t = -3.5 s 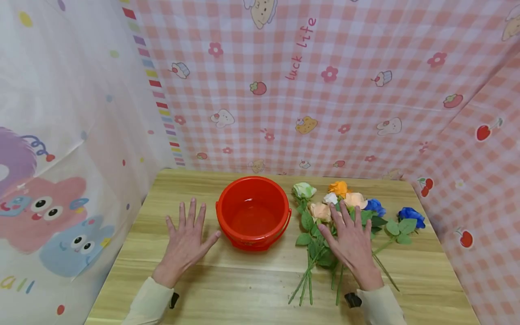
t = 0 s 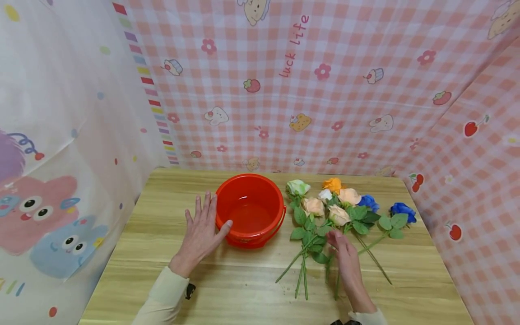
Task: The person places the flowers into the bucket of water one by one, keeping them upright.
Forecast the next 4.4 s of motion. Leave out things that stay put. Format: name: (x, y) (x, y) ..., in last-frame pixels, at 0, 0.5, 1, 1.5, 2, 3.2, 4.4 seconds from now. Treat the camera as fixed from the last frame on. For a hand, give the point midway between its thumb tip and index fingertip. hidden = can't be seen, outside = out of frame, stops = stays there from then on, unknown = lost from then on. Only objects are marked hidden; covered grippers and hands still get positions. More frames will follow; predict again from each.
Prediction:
peach rose with a single bloom: (339, 215) (339, 216) (339, 215) (338, 215) (339, 207) (332, 202) (331, 201)
right hand: (329, 228) (324, 235) (320, 223) (316, 218) (317, 213) (320, 227) (303, 230)

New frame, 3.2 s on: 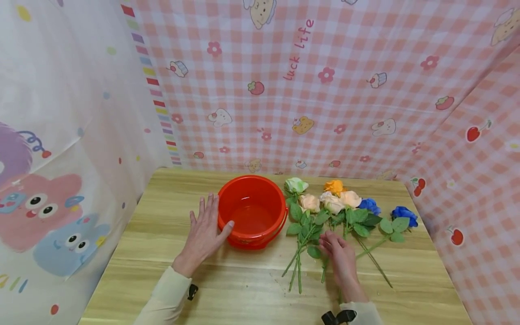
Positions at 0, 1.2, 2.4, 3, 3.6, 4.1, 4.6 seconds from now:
peach rose with a single bloom: (334, 204) (333, 204) (335, 202) (345, 185) (349, 168) (349, 156) (348, 144)
right hand: (322, 229) (304, 232) (303, 231) (311, 225) (312, 212) (311, 204) (306, 196)

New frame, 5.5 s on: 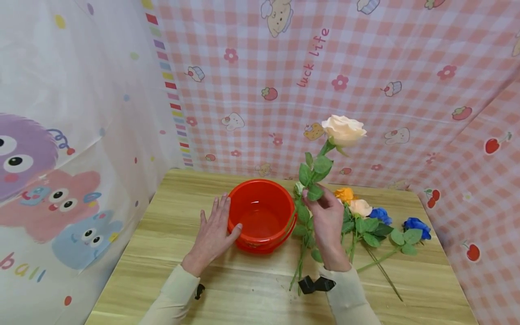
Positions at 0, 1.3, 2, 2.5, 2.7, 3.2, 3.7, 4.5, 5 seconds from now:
peach rose with a single bloom: (343, 132) (274, 138) (251, 146) (244, 155) (240, 160) (226, 176) (233, 169) stops
right hand: (302, 187) (264, 188) (252, 194) (249, 204) (248, 207) (248, 212) (253, 201) (284, 196) (300, 201)

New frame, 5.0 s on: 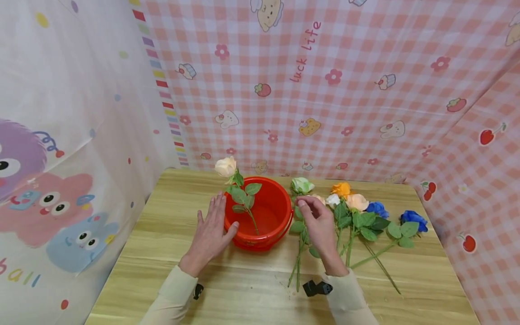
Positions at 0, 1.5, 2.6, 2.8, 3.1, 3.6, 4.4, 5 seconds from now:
right hand: (295, 198) (317, 221) (314, 242) (313, 243) (312, 241) (308, 241) (301, 240) (305, 238)

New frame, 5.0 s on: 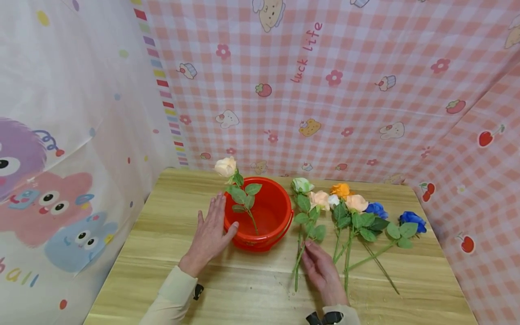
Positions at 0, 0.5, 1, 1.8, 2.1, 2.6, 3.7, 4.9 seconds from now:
peach rose with a side bud: (319, 200) (332, 189) (343, 172) (343, 145) (341, 136) (334, 125) (283, 135) (253, 138)
right hand: (305, 238) (310, 233) (314, 224) (309, 207) (305, 200) (298, 192) (273, 193) (258, 192)

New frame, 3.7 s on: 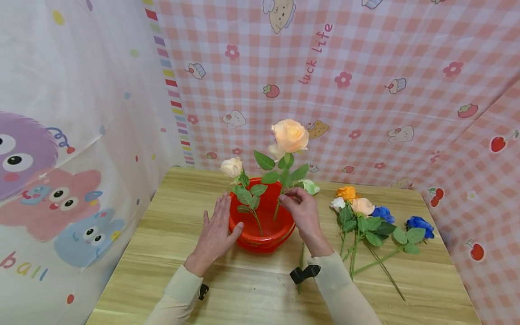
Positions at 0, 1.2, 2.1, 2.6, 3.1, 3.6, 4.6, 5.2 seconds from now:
peach rose with a side bud: (290, 136) (259, 139) (248, 150) (246, 151) (258, 153) (260, 162) stops
right hand: (279, 194) (264, 193) (257, 202) (256, 203) (258, 198) (261, 195) (296, 197) (306, 207)

